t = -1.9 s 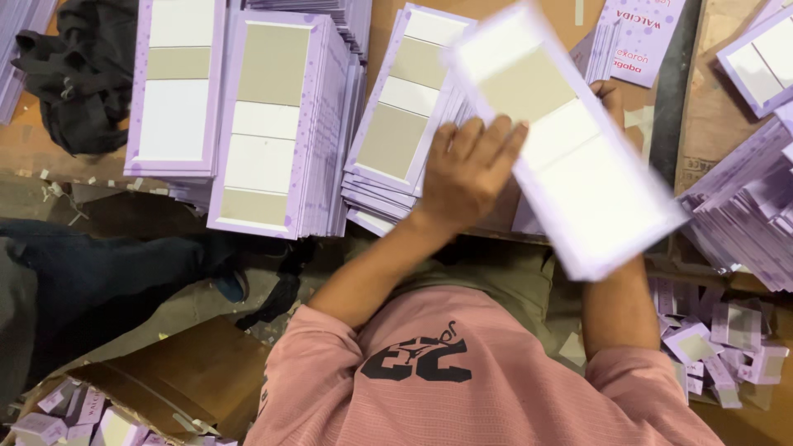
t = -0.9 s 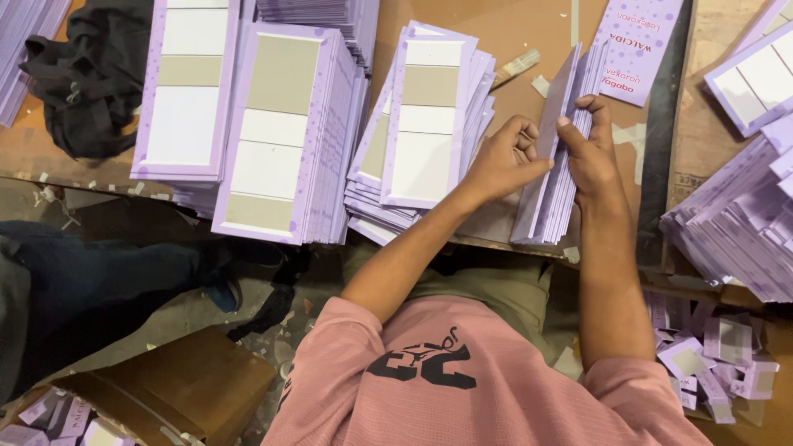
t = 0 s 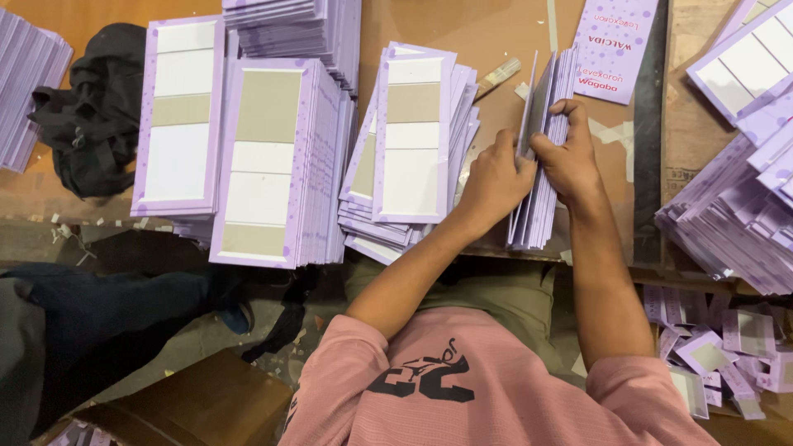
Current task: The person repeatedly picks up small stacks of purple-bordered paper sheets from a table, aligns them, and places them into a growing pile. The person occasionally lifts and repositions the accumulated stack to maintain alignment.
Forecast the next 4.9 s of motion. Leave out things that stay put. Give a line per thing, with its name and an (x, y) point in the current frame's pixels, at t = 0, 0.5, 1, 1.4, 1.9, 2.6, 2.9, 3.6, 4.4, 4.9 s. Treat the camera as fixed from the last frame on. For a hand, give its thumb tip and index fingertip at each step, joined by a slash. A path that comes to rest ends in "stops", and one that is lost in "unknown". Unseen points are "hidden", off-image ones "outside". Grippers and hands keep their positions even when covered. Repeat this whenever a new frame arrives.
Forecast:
bundle of purple-bordered sheets: (543, 151) (539, 151) (539, 152) (540, 152) (542, 170) (553, 152) (553, 154) (546, 157) stops
purple-bordered sheet: (523, 149) (463, 122) (407, 128) (407, 128) (407, 128) (407, 128) (407, 128) hidden hidden hidden
purple-bordered sheet: hidden hidden hidden hidden (539, 101) (407, 109) (407, 109) hidden hidden hidden
purple-bordered sheet: hidden hidden hidden hidden hidden (534, 152) (532, 151) (413, 111) stops
left hand: (521, 162)/(510, 148) (428, 148)/(425, 123) (515, 164)/(504, 142) (538, 166)/(523, 142) (508, 143)/(508, 121) (364, 111)/(367, 87) (539, 184)/(510, 138) (390, 144)/(379, 119) (549, 181)/(531, 145) (544, 163)/(521, 142)
right hand: (536, 139)/(552, 112) (535, 139)/(551, 111) (549, 129)/(549, 110) (554, 128)/(558, 111) (551, 129)/(554, 113) (549, 129)/(557, 115) (544, 129)/(563, 111) (558, 131)/(557, 117) stops

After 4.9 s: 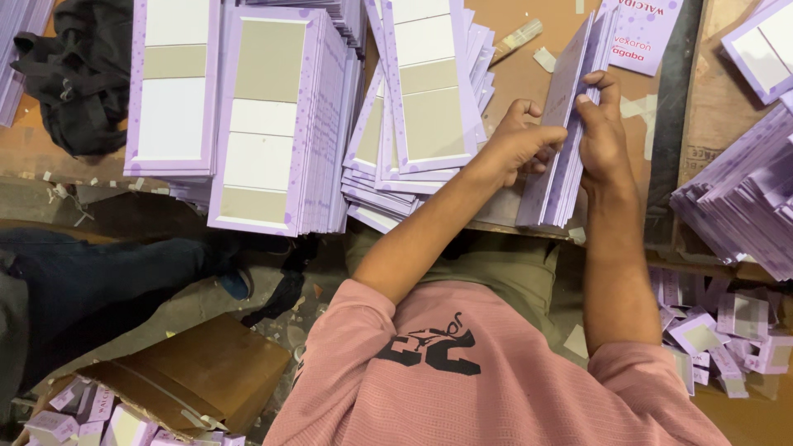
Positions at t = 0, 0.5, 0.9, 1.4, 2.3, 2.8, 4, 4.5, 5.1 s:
purple-bordered sheet: (555, 121) (555, 121) (526, 122) (442, 86) (405, 69) hidden hidden hidden hidden
purple-bordered sheet: hidden hidden hidden hidden (564, 38) (438, 73) stops
left hand: (564, 135)/(540, 112) (559, 138)/(541, 120) (528, 127)/(511, 101) (416, 108)/(404, 67) (495, 71)/(493, 64) (400, 68)/(412, 51) (567, 139)/(551, 118) (567, 128)/(548, 101) (571, 117)/(551, 94)
right hand: (582, 100)/(588, 76) (573, 108)/(585, 82) (581, 106)/(590, 84) (580, 110)/(592, 88) (569, 119)/(593, 85) (588, 106)/(589, 84) (584, 105)/(593, 64) stops

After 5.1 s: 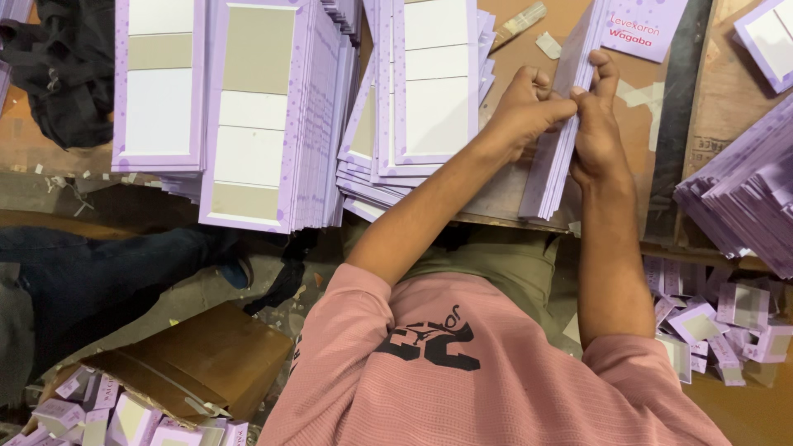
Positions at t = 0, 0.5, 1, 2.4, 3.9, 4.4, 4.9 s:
purple-bordered sheet: hidden (532, 115) (472, 71) (434, 139) stops
purple-bordered sheet: hidden hidden hidden (554, 105) (406, 56) stops
purple-bordered sheet: hidden hidden hidden hidden hidden (555, 108) (520, 114)
left hand: (569, 106)/(550, 81) (546, 96)/(523, 58) (454, 66)/(439, 5) (568, 119)/(534, 86) (575, 113)/(563, 95) (572, 103)/(560, 98) (519, 126)/(510, 88)

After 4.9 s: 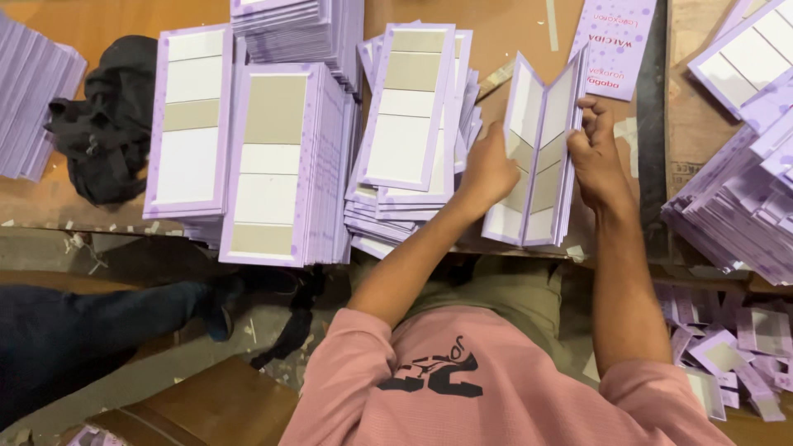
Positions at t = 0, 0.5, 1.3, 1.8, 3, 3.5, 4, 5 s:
bundle of purple-bordered sheets: (558, 149) (556, 149) (554, 155) (552, 147) (556, 140) (552, 169) (561, 151) (552, 147)
purple-bordered sheet: (515, 146) (404, 41) (391, 114) hidden hidden hidden hidden hidden
purple-bordered sheet: (553, 149) (548, 150) (495, 196) (391, 92) (372, 121) (372, 121) hidden hidden
purple-bordered sheet: hidden hidden hidden (548, 140) (527, 130) (540, 75) (481, 94) (434, 103)
left hand: (516, 157)/(505, 124) (418, 48)/(417, 43) (506, 157)/(507, 140) (409, 167)/(417, 161) (520, 179)/(518, 167) (479, 128)/(457, 93) (458, 112)/(444, 96) (382, 149)/(393, 132)

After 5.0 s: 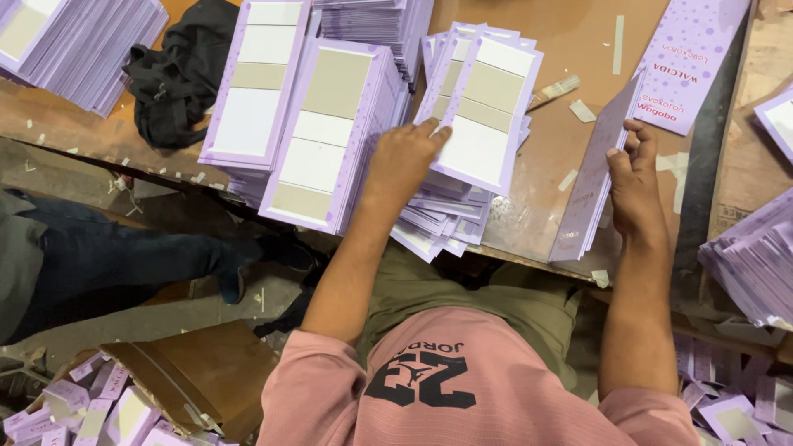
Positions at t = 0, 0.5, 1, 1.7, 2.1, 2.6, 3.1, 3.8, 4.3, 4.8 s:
bundle of purple-bordered sheets: (596, 171) (601, 171) (606, 173) (608, 169) (610, 167) (611, 169) (607, 172) (617, 180) (609, 185) (607, 182)
left hand: (432, 143)/(446, 128) (456, 149)/(467, 130) (606, 211)/(594, 180) (604, 195)/(595, 176) (615, 189)/(597, 172) (613, 188)/(602, 182) (610, 191)/(601, 186) (616, 210)/(603, 191) (631, 161)/(606, 167) (628, 139)/(614, 140)
right hand: (613, 154)/(628, 123) (618, 154)/(631, 124) (618, 160)/(629, 130) (623, 158)/(634, 130) (624, 158)/(636, 131) (620, 165)/(640, 133) (616, 171)/(633, 138) (630, 185)/(661, 148) (619, 193)/(652, 154) (613, 193)/(644, 152)

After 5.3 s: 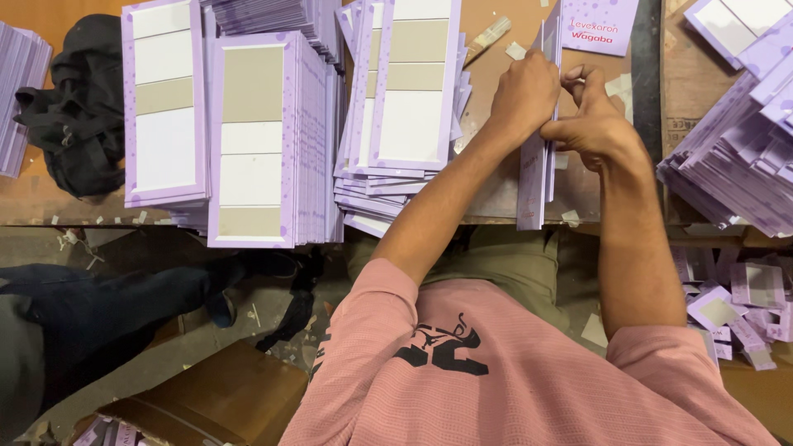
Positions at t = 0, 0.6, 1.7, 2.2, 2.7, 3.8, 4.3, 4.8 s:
bundle of purple-bordered sheets: (540, 124) (545, 104) (563, 111) (554, 145) (561, 100) (562, 100) (561, 102) (552, 108)
right hand: (546, 129)/(569, 79) (541, 129)/(551, 83) (570, 132)/(579, 94) (569, 124)/(572, 94) (574, 121)/(574, 86) (570, 123)/(570, 90) (561, 124)/(566, 88) (561, 130)/(576, 94)

